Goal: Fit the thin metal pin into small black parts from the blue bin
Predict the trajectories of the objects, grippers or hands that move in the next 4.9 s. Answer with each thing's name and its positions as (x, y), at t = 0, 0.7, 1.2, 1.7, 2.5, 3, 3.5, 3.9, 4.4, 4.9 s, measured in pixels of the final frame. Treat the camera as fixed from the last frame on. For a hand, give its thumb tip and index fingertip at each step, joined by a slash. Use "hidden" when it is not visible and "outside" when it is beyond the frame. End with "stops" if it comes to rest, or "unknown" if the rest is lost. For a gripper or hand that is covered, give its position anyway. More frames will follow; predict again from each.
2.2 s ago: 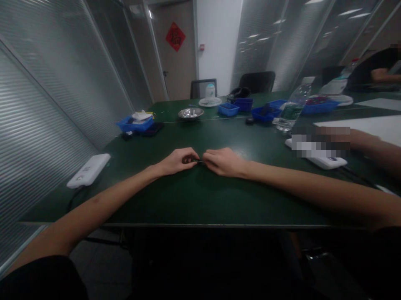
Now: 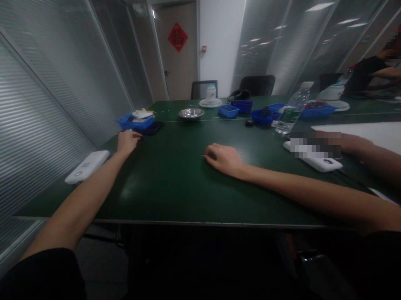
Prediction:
small black part: (138, 139) (140, 139) (141, 139) (141, 139) (194, 160) (197, 160) (195, 157) (195, 159) stops
right hand: (207, 158)/(208, 157) (207, 158)/(208, 156) (207, 158)/(208, 157) (206, 158)/(207, 157) (202, 163)/(201, 158) (202, 164)/(199, 158) (205, 159)/(203, 156) (204, 161)/(202, 158) (203, 162)/(199, 158) (203, 160)/(199, 156)

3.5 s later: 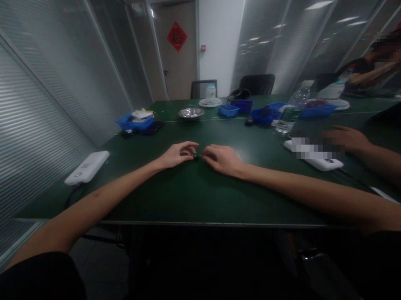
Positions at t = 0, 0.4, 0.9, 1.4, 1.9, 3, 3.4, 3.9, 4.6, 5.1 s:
small black part: (195, 157) (196, 159) (198, 160) (198, 160) (197, 157) (145, 140) stops
left hand: (193, 159)/(200, 147) (193, 158)/(200, 148) (197, 162)/(204, 153) (199, 166)/(204, 153) (194, 159)/(196, 157) (138, 147)/(136, 145) (141, 138)/(139, 136) (145, 139)/(147, 140) (144, 140)/(143, 136) (104, 154)/(104, 153)

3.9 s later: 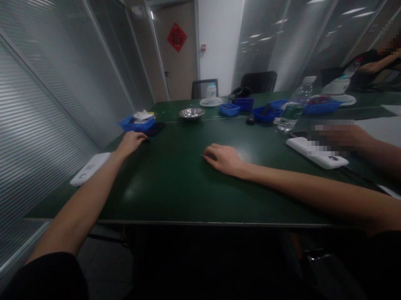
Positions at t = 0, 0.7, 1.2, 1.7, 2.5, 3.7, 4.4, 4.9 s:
small black part: (147, 141) (147, 141) (147, 141) (147, 141) (147, 142) (198, 162) (198, 160) (193, 158)
white power bank: (90, 167) (90, 167) (91, 170) (112, 162) (112, 155) stops
left hand: (147, 140)/(149, 141) (146, 141)/(145, 137) (107, 155)/(107, 154) (123, 149)/(122, 147) (151, 142)/(149, 141) (197, 165)/(200, 164) (196, 163)/(201, 158) (192, 159)/(198, 154)

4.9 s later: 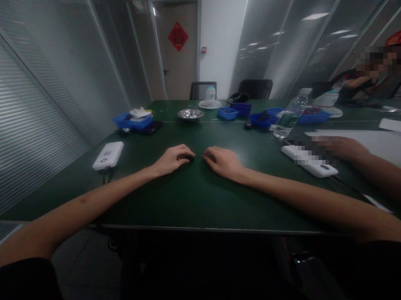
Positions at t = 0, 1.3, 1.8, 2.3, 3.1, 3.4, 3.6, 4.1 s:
thin metal pin: (202, 157) (202, 157) (202, 157) (202, 157) (199, 163) (197, 163) (199, 162) hidden
small black part: (190, 160) (134, 139) (136, 139) (139, 139) (193, 164) (193, 165) (196, 165) (196, 165)
left hand: (190, 161)/(196, 157) (134, 140)/(136, 137) unknown
right hand: (206, 159)/(206, 158) (206, 159)/(206, 158) (205, 159)/(205, 158) (205, 160)/(205, 158) (205, 166)/(204, 165) (205, 166)/(202, 165) (204, 168)/(201, 166) (202, 168)/(199, 166)

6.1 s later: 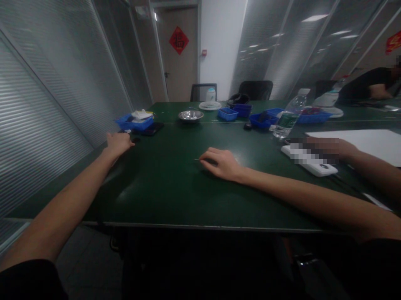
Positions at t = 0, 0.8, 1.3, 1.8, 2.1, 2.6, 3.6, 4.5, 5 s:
small black part: (137, 140) (137, 140) (137, 140) (137, 140) (136, 141) (194, 164) stops
left hand: (135, 145)/(128, 146) (137, 137)/(135, 135) unknown

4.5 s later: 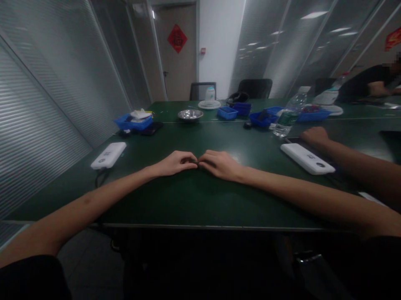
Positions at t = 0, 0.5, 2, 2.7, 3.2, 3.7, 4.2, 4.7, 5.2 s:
thin metal pin: (200, 158) (200, 156) (210, 150) (208, 152) (208, 152) (208, 152) (207, 152) (201, 160) (201, 161)
small black part: (198, 165) (195, 163) (158, 142) (135, 141) (135, 141) (137, 141) (145, 141) (195, 162) (197, 162)
left hand: (196, 168)/(198, 164) (194, 166)/(200, 157) (158, 142)/(159, 139) (131, 144)/(133, 139) (134, 137)/(133, 135) (136, 142)/(137, 141) (145, 142)/(145, 140) (194, 164)/(196, 161) (194, 163)/(197, 161)
right hand: (203, 165)/(200, 163) (205, 157)/(203, 157) (212, 151)/(212, 152) (211, 153)/(211, 153) (211, 153)/(211, 153) (211, 153)/(211, 153) (211, 154)/(210, 154) (208, 163)/(205, 161) (209, 164)/(204, 162)

